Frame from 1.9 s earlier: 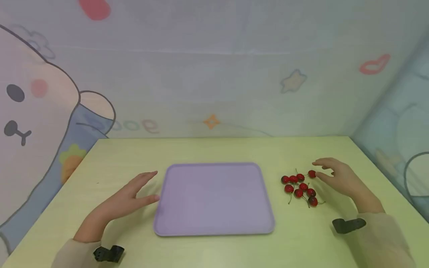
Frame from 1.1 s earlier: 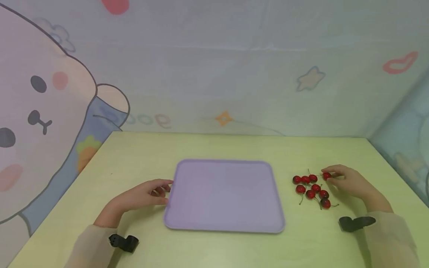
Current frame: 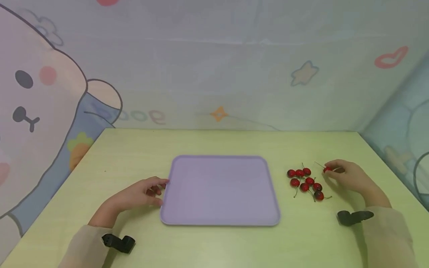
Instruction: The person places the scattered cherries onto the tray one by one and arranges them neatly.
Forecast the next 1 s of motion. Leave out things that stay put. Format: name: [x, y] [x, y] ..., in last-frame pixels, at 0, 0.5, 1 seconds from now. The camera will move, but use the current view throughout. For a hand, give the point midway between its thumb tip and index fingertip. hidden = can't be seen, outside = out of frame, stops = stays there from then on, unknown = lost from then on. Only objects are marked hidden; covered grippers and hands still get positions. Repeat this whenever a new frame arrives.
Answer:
red cherry: [328, 170] [324, 156] [299, 140]
right hand: [316, 167] [314, 155] [291, 141]

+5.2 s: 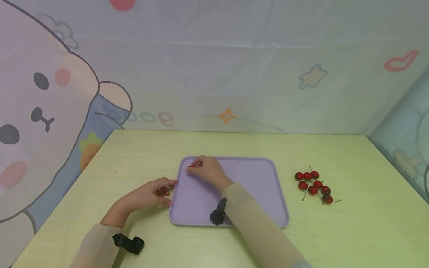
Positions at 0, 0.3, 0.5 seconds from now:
right hand: [190, 167] [193, 164] [199, 156]

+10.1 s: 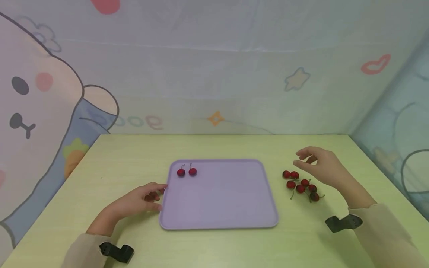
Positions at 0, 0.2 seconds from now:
right hand: [288, 157] [298, 167]

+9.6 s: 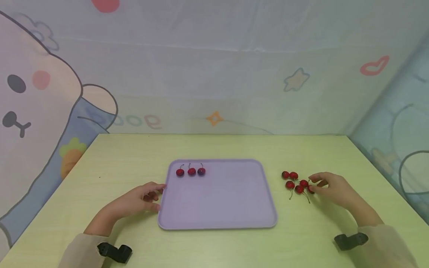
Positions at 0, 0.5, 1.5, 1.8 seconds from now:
red cherry: [312, 189] [311, 189] [311, 171] [299, 153]
right hand: [301, 180] [302, 185] [301, 169] [292, 154]

